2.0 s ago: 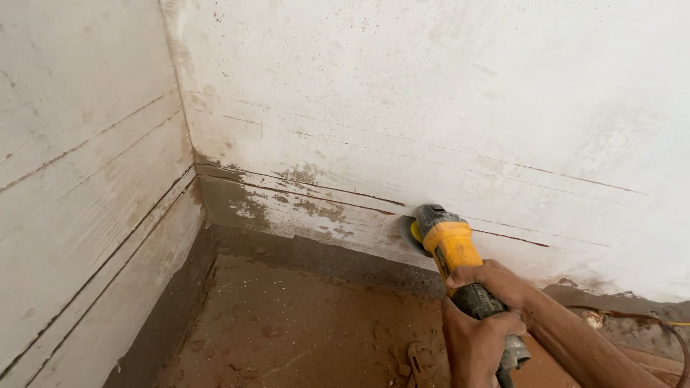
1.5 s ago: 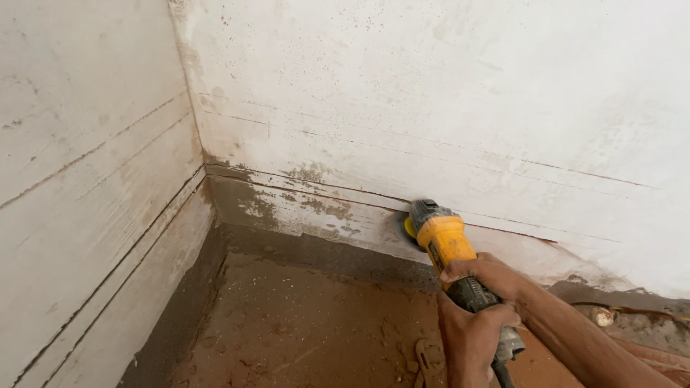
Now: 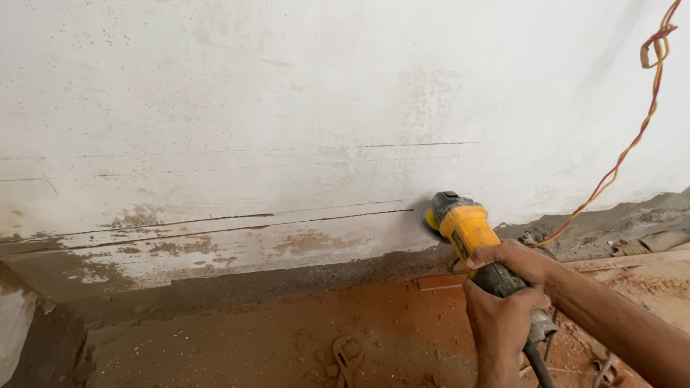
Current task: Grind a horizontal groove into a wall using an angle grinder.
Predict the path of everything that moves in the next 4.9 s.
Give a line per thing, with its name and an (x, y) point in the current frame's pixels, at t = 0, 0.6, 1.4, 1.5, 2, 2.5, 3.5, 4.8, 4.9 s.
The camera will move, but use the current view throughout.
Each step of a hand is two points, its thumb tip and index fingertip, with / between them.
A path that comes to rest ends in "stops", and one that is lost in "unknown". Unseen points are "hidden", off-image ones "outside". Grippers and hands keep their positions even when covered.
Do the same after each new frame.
yellow angle grinder: (478, 246) (474, 243) (466, 238) (464, 239) (460, 238) (452, 233) (446, 232) (418, 235) (416, 235)
left hand: (544, 296)/(499, 275) (536, 291)/(492, 275) (528, 286)/(479, 269) (527, 285)/(474, 266) (521, 285)/(470, 262) (517, 283)/(470, 261) (506, 279)/(461, 258) (481, 284)/(438, 263) (478, 284)/(435, 263)
right hand: (473, 264)/(472, 268) (469, 262)/(468, 278) (461, 259)/(463, 277) (464, 261)/(467, 279) (458, 262)/(460, 277) (449, 254)/(452, 273) (445, 250)/(447, 257) (418, 256)/(420, 281) (415, 256)/(419, 280)

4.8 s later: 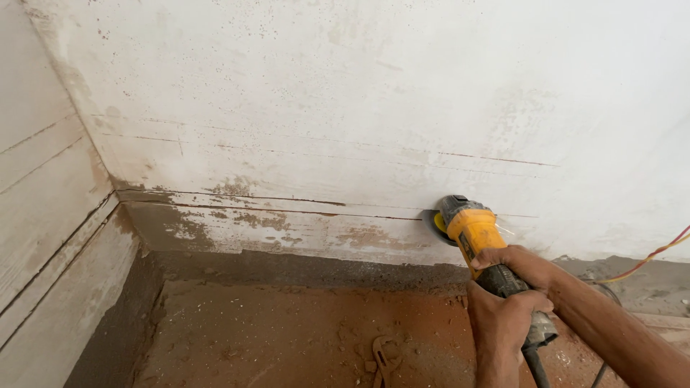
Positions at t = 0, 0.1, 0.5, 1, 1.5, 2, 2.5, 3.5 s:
yellow angle grinder: (481, 246) (479, 245) (471, 246) (461, 243) (451, 244) (442, 242) (432, 242) (413, 242)
left hand: (547, 299)/(500, 275) (545, 298)/(497, 274) (534, 299)/(493, 278) (522, 296)/(481, 275) (509, 295)/(471, 273) (501, 293)/(470, 270) (488, 293)/(463, 271) (466, 292)/(444, 273)
right hand: (477, 267)/(474, 294) (474, 266)/(473, 292) (467, 264)/(468, 274) (455, 261)/(458, 278) (446, 262)/(447, 270) (437, 260)/(440, 267) (426, 261)/(429, 268) (408, 259)/(411, 265)

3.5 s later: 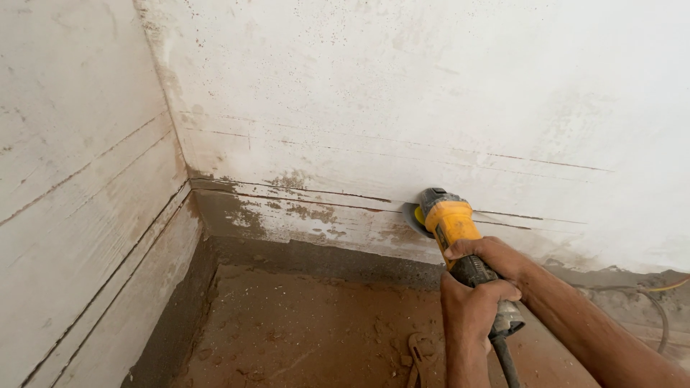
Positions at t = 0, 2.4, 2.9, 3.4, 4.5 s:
red and yellow twisted wire: (671, 287) (671, 287) outside outside hidden

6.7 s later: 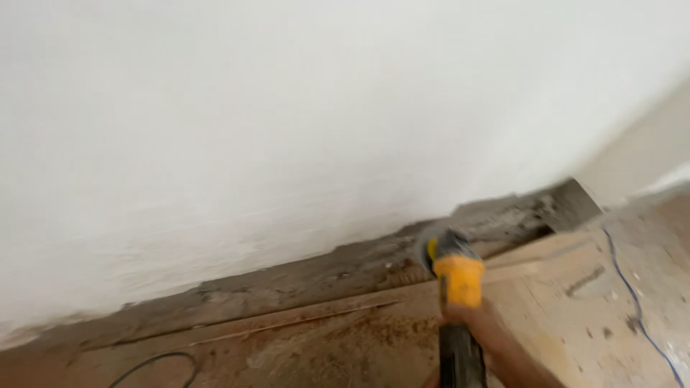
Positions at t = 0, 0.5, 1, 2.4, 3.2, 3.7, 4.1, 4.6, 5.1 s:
yellow angle grinder: (460, 296) (467, 308) (449, 298) (448, 299) (445, 295) (441, 293) (439, 292) stops
right hand: (448, 307)/(449, 308) (451, 316)/(454, 315) (438, 304)/(445, 304) (441, 296)/(444, 299) (439, 293)/(442, 293) (435, 293)/(437, 294) stops

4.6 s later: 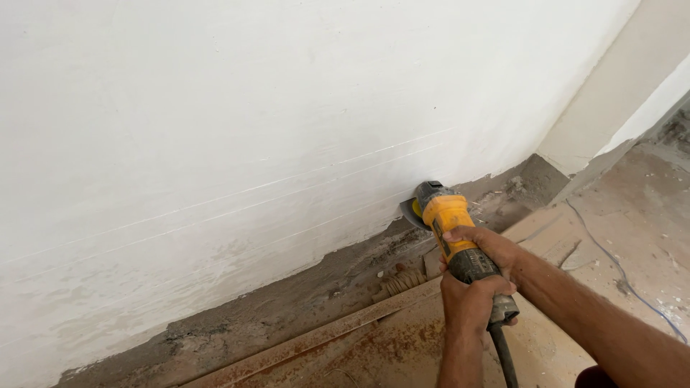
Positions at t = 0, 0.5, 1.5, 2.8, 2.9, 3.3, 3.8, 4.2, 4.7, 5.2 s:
yellow angle grinder: (455, 233) (455, 231) (449, 232) (434, 231) (433, 231) (433, 232) (427, 233) (424, 234) (422, 233) (415, 239)
left hand: (510, 285)/(482, 263) (510, 284)/(487, 266) (501, 285)/(479, 266) (485, 280)/(461, 262) (484, 281)/(461, 262) (484, 284)/(458, 262) (478, 285)/(457, 267) (476, 284)/(452, 264) (470, 284)/(452, 268) (466, 290)/(441, 265)
right hand: (448, 237)/(444, 248) (447, 239)/(442, 248) (441, 238)/(437, 246) (424, 238)/(421, 243) (424, 237)/(421, 243) (424, 239)/(421, 246) (418, 241)/(417, 247) (414, 241)/(413, 248) (413, 242)/(410, 246) (405, 248)/(403, 252)

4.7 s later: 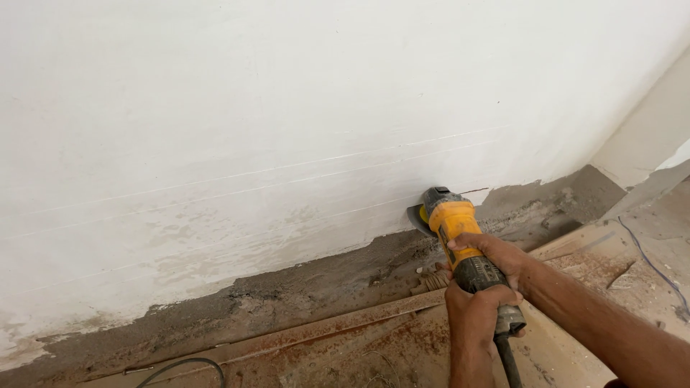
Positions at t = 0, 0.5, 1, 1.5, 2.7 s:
yellow angle grinder: (463, 239) (455, 244) (447, 245) (440, 246) (425, 255)
left hand: (513, 292)/(493, 277) (508, 297)/(481, 272) (500, 296)/(474, 275) (494, 297)/(476, 281) (479, 305)/(458, 287)
right hand: (452, 247)/(449, 252) (444, 252)/(441, 257) (437, 254)/(434, 258) (430, 255)/(428, 259) (416, 263)/(414, 267)

